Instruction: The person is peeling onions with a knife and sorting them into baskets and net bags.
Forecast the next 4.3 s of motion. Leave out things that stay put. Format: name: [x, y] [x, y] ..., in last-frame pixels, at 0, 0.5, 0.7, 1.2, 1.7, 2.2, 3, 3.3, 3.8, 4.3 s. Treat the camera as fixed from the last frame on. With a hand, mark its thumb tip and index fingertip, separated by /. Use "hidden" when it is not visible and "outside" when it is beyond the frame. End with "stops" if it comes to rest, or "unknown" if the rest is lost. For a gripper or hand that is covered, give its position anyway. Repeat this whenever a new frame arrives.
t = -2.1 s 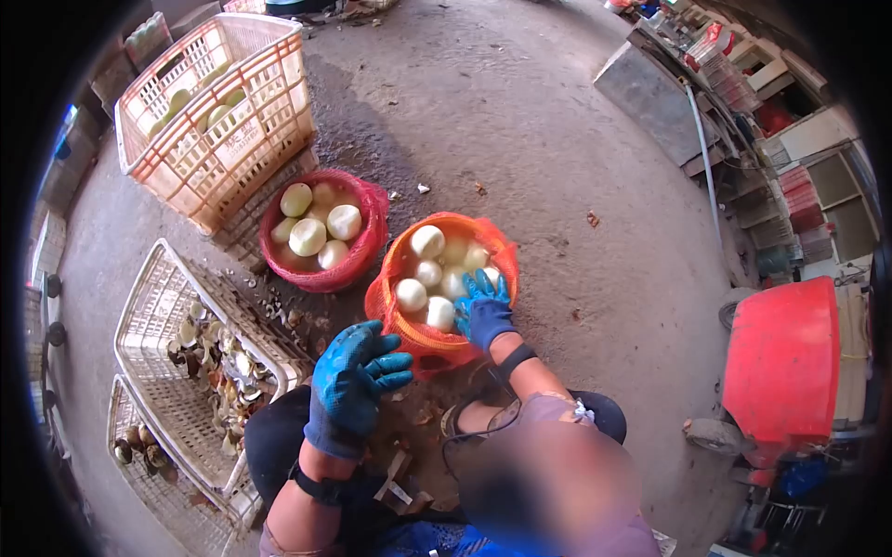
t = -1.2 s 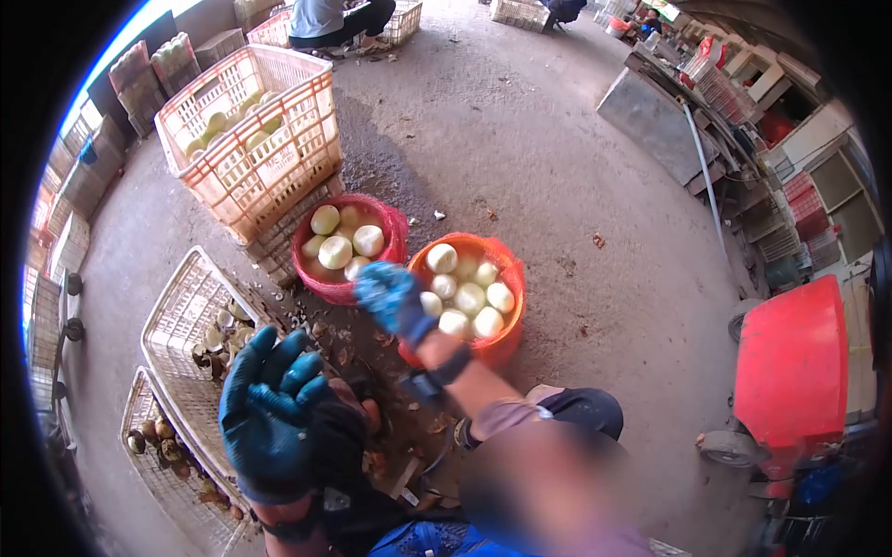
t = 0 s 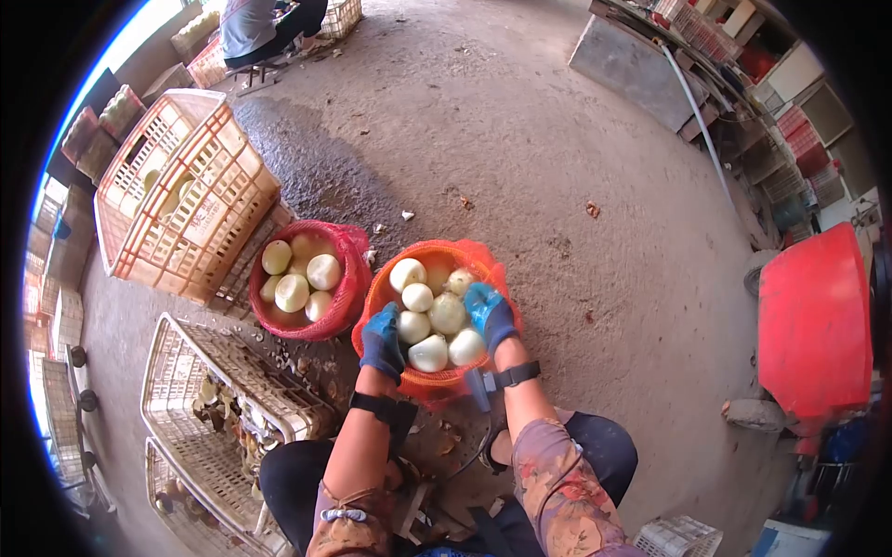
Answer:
handful of peeled white onions: hidden hidden hidden [429, 328] [426, 304] [421, 294] hidden hidden hidden hidden
left hand: [390, 304]/[401, 308] [412, 263]/[411, 274] [409, 277]/[405, 291] [403, 281]/[405, 285] [407, 277]/[421, 280] [389, 256]/[416, 255] [111, 181]/[139, 185] [358, 290]/[362, 304] [395, 311]/[394, 324] [388, 303]/[397, 307]
right hand: [457, 296]/[462, 288] [448, 274]/[448, 277] [455, 286]/[453, 281] [448, 310]/[461, 305] [431, 280]/[437, 275] [430, 267]/[434, 258] [222, 211]/[230, 207] [449, 294]/[468, 286] [452, 303]/[463, 289] [442, 289]/[456, 287]

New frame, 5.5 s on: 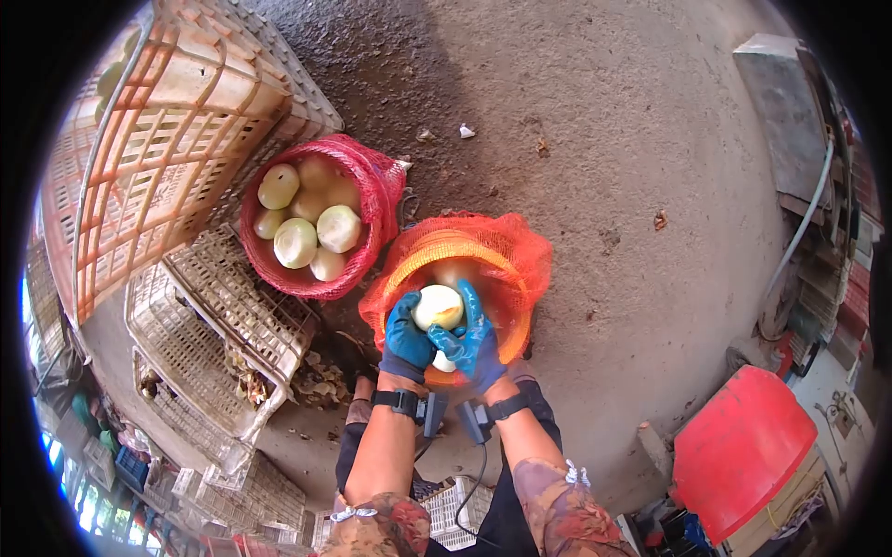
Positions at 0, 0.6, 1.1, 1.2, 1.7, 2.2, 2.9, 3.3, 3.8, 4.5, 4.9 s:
small curved knife: hidden hidden [225, 379] [238, 368] [235, 361] [228, 464] [224, 452] [206, 408] [225, 468] [204, 412] [192, 437]
peeled onion with a yellow blemish: [438, 308] [391, 381] [244, 461] [240, 460] [238, 444] [227, 454] [231, 460] [216, 468] [222, 466] [221, 472] [209, 469]
left hand: [416, 297]/[428, 288] [367, 377]/[383, 347] [231, 466]/[235, 443] [229, 466]/[232, 444] [227, 451]/[232, 431] [218, 462]/[220, 444] [218, 465]/[225, 446] [206, 474]/[211, 451] [209, 471]/[216, 452] [208, 477]/[210, 456] [201, 482]/[204, 453]
right hand: [435, 335]/[461, 285] [451, 356]/[449, 325] [243, 407]/[239, 396] [252, 382]/[255, 375] [241, 370]/[243, 358] [247, 460]/[235, 454] [234, 443]/[229, 438] [215, 411]/[212, 402] [230, 452]/[226, 448] [217, 429]/[216, 411] [208, 458]/[207, 442]

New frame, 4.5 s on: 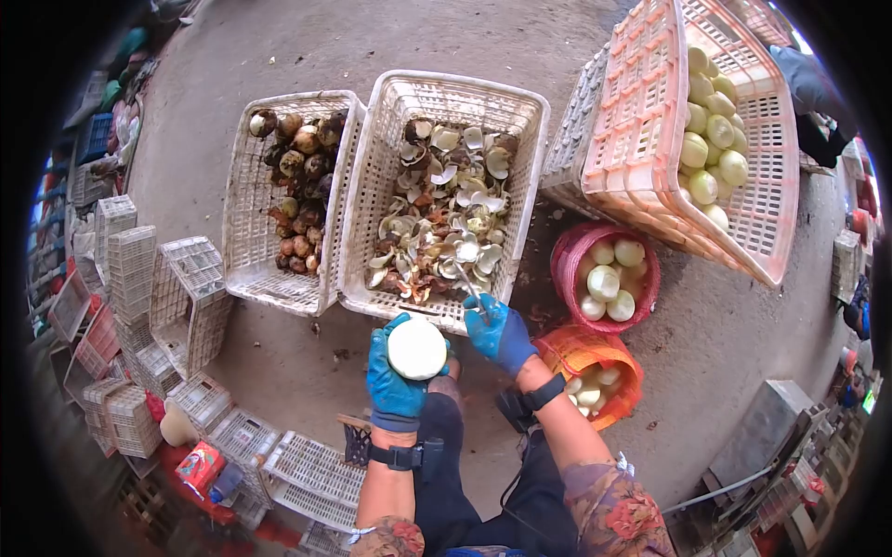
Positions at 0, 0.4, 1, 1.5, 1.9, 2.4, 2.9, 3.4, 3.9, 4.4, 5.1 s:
small curved knife: [471, 290] [478, 307] [494, 328] [485, 282] [470, 272] [483, 303] hidden hidden hidden hidden hidden
peeled onion with a yellow blemish: [417, 350] [439, 344] [456, 365] [424, 365] [427, 353] [441, 360] [420, 357] [465, 333] [597, 395] [601, 380] [651, 418]
left hand: [378, 334]/[402, 316] [417, 347]/[422, 316] [472, 390]/[449, 338] [397, 368]/[429, 337] [401, 354]/[428, 331] [418, 361]/[444, 340] [395, 358]/[420, 337] [470, 347]/[461, 316] [600, 401]/[593, 373] [600, 377]/[602, 372] [656, 410]/[652, 394]
right hand: [466, 315]/[467, 297] [464, 339]/[455, 317] [479, 355]/[476, 339] [485, 311]/[490, 285] [479, 300]/[477, 274] [488, 325]/[480, 311] [457, 282]/[449, 256] [497, 331]/[491, 314] [601, 400]/[605, 383] [598, 375]/[611, 370] [626, 414]/[624, 403]

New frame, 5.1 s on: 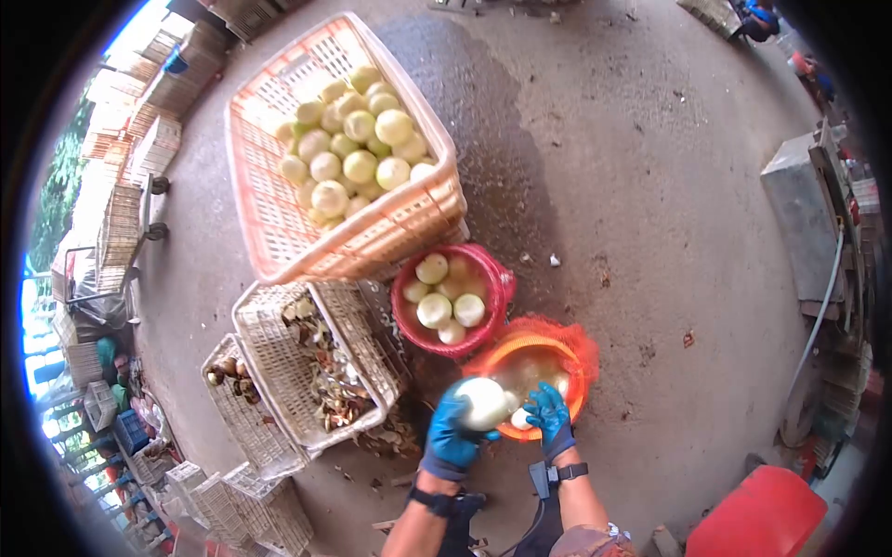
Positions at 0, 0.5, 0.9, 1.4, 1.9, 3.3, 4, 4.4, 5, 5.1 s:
pair of peeled white onions: hidden hidden hidden hidden hidden hidden [531, 389] [527, 387] [513, 384] [462, 347]
left hand: [459, 397]/[471, 379] [429, 364]/[446, 351] [499, 377]/[504, 381] [510, 379]/[518, 376] [514, 392]/[521, 384] [507, 361]/[512, 364] [504, 375]/[517, 371] [506, 372]/[519, 367] [487, 376]/[491, 349] [423, 337]/[442, 298]
right hand: [538, 395]/[537, 384] [550, 400]/[550, 389] [532, 376]/[534, 377] [550, 371]/[547, 370] [546, 391]/[549, 379] [521, 368]/[537, 355] [529, 365]/[535, 358] [527, 376]/[532, 361] [533, 373]/[532, 341] [498, 329]/[482, 293]

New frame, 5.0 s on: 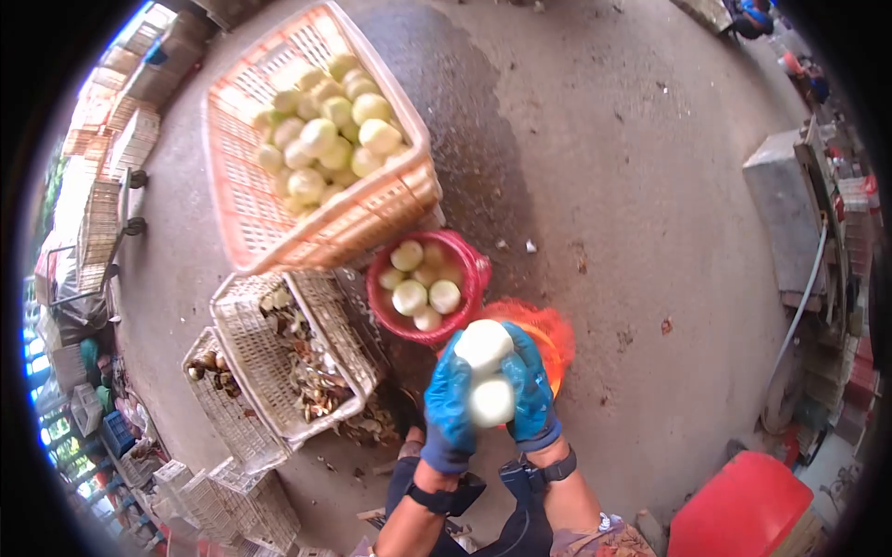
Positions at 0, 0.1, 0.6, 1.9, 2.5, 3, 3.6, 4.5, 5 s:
pair of peeled white onions: [486, 372] [431, 336] hidden hidden hidden hidden hidden hidden hidden
three peeled white onions: hidden hidden hidden [507, 374] [514, 398] [254, 165] hidden hidden hidden
left hand: [459, 364]/[464, 337] [391, 327]/[411, 287] [353, 334]/[372, 317] [487, 358]/[495, 357] [486, 386]/[488, 371] [208, 210]/[235, 188] [488, 358]/[491, 359] [482, 343]/[486, 340] [488, 354]/[490, 343]
right hand: [506, 361]/[505, 329] [467, 317]/[451, 282] [437, 382]/[440, 361] [521, 359]/[525, 357] [527, 390]/[538, 375] [268, 203]/[324, 139] [516, 366]/[533, 348] [506, 343]/[514, 345] [498, 344]/[506, 346]

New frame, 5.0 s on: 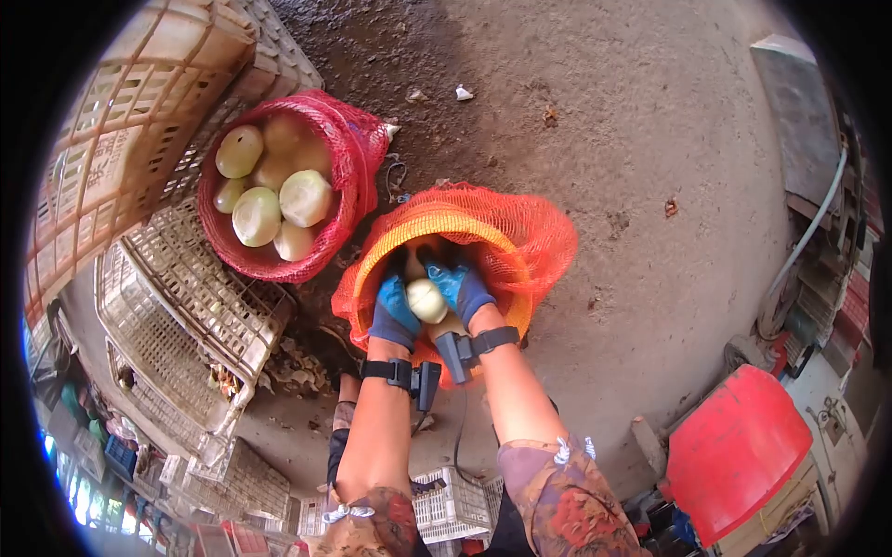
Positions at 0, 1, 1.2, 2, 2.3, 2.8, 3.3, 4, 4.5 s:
pair of pale peeled onions: [425, 295] outside hidden hidden hidden hidden hidden hidden hidden
greenish peeled onion: hidden hidden hidden hidden hidden [431, 306] [444, 321] [384, 371] [359, 370]

